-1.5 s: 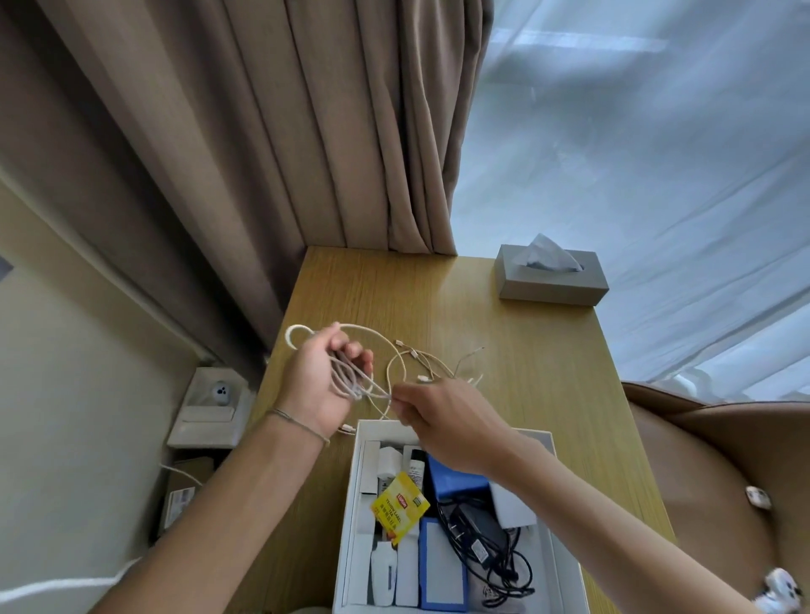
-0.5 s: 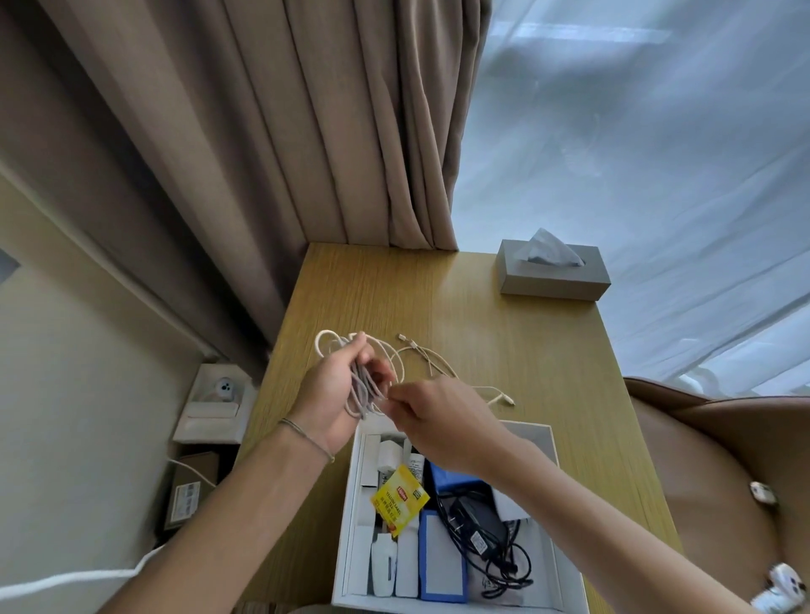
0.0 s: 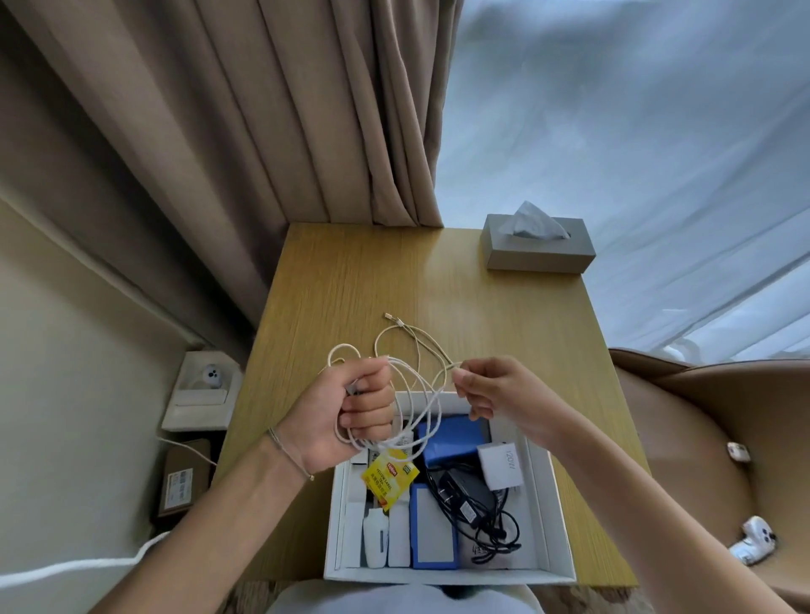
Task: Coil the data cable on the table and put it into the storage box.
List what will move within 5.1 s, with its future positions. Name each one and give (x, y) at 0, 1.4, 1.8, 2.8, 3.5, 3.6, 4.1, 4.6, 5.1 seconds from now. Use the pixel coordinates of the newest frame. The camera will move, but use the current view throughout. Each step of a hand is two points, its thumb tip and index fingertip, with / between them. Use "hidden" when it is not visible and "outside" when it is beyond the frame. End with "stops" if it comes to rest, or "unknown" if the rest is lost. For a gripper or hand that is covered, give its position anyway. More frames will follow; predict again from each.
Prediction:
white data cable: (399, 405) (412, 493) (411, 507) (435, 481) stops
off-white data cable: (430, 348) (430, 348) (430, 348) (534, 305) (464, 210) (440, 212) (389, 277) (378, 216) (337, 298)
left hand: (390, 364)/(359, 388) (400, 496)/(396, 489) (408, 456)/(407, 452) (481, 342)/(472, 355) (385, 175)/(400, 172) (355, 163)/(361, 144) (373, 286)/(370, 264) (369, 248)/(388, 289) (322, 257)/(346, 286)
right hand: (451, 373)/(461, 397) (422, 476)/(426, 477) (430, 447)/(422, 449) (488, 358)/(505, 315) (426, 309)/(419, 326) (428, 304)/(426, 326) (443, 275)/(427, 269) (414, 269)/(403, 281) (439, 361)/(435, 373)

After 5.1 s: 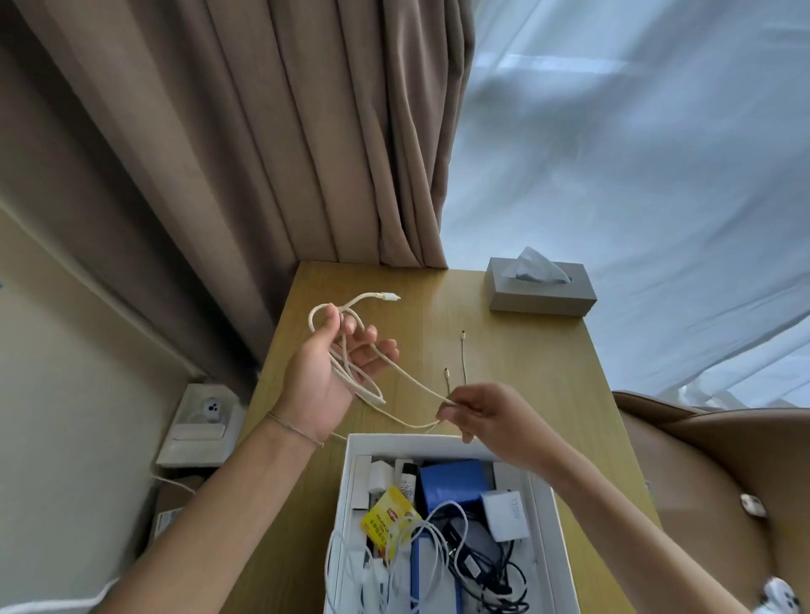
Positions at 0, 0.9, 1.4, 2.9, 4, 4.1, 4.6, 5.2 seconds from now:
off-white data cable: (357, 365) (421, 513) (432, 533) hidden hidden hidden hidden hidden
thin white data cable: (342, 438) (342, 438) (342, 438) (434, 410) (471, 366) (467, 358) (405, 366) (401, 408)
left hand: (334, 305)/(355, 334) (421, 513)/(412, 521) (393, 524)/(402, 499) (443, 421)/(430, 418) (461, 326)/(458, 350) (450, 309)/(450, 335) (343, 271)/(367, 287) (330, 298)/(347, 316)
right hand: (443, 408)/(439, 420) (467, 505)/(458, 501) (464, 507)/(462, 504) (501, 393)/(488, 395) (429, 364)/(453, 304) (436, 351)/(439, 318) (405, 450)/(402, 416) (431, 491)/(424, 494)

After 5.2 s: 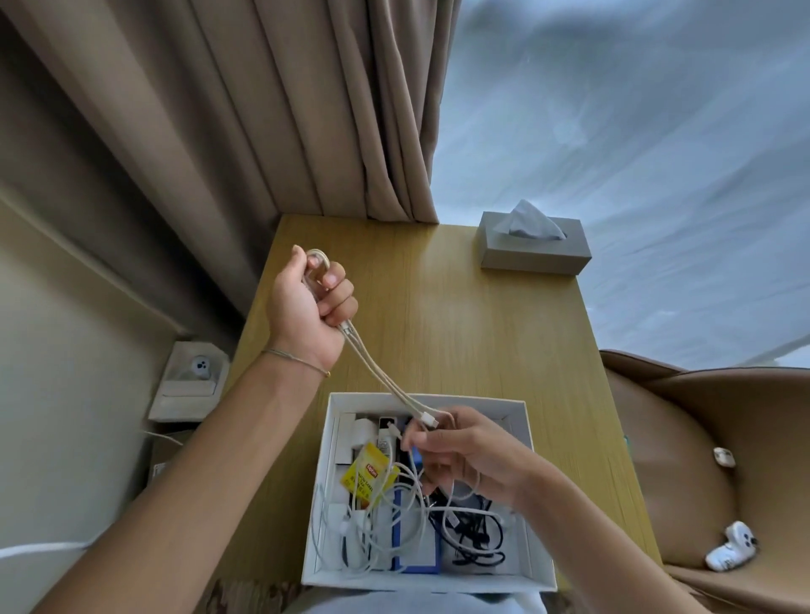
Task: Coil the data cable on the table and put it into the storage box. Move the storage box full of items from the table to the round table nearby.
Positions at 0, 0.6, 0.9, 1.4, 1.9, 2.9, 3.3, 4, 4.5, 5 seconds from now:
thin white data cable: (373, 367) (423, 476) (424, 492) (423, 489) hidden hidden hidden hidden hidden hidden
white storage box with items: (428, 491) (428, 491) (428, 491) (428, 491) (428, 491) (443, 461) (469, 454) outside outside hidden
left hand: (302, 248)/(319, 268) (393, 431)/(394, 462) (391, 446)/(383, 471) (391, 443)/(389, 451) (329, 451)/(298, 483) (345, 435)/(333, 463) (374, 403)/(349, 423) (475, 558)/(439, 567) outside unknown
right hand: (409, 448)/(401, 451) (447, 439)/(451, 476) (451, 454)/(451, 489) (453, 446)/(455, 446) (511, 463)/(544, 494) (549, 459)/(572, 486) (595, 483)/(611, 523) outside unknown

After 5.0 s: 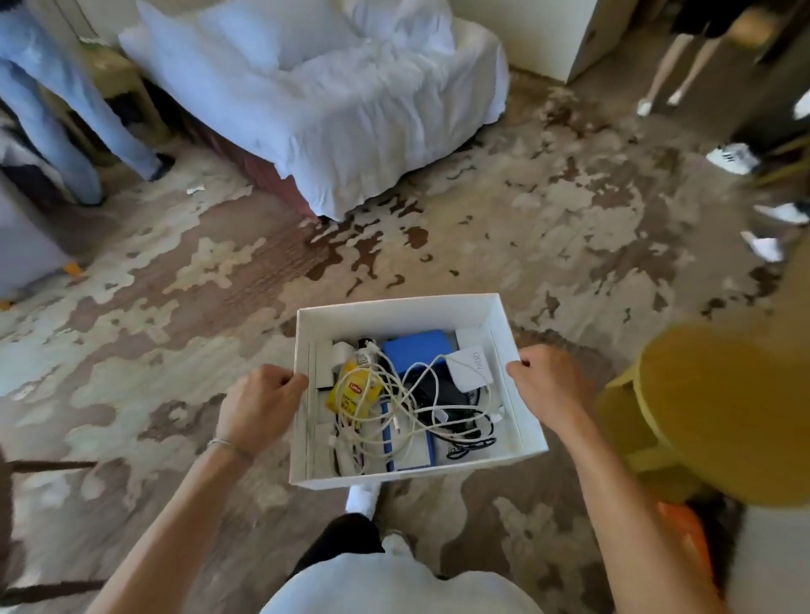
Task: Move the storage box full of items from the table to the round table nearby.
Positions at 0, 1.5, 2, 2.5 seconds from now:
white storage box with items: (409, 390) outside (793, 391) (787, 396)
left hand: (298, 381)/(284, 406) (740, 317)/(733, 323) (729, 342)/(720, 349) (724, 349)/(721, 352)
right hand: (520, 367)/(535, 381) outside outside outside

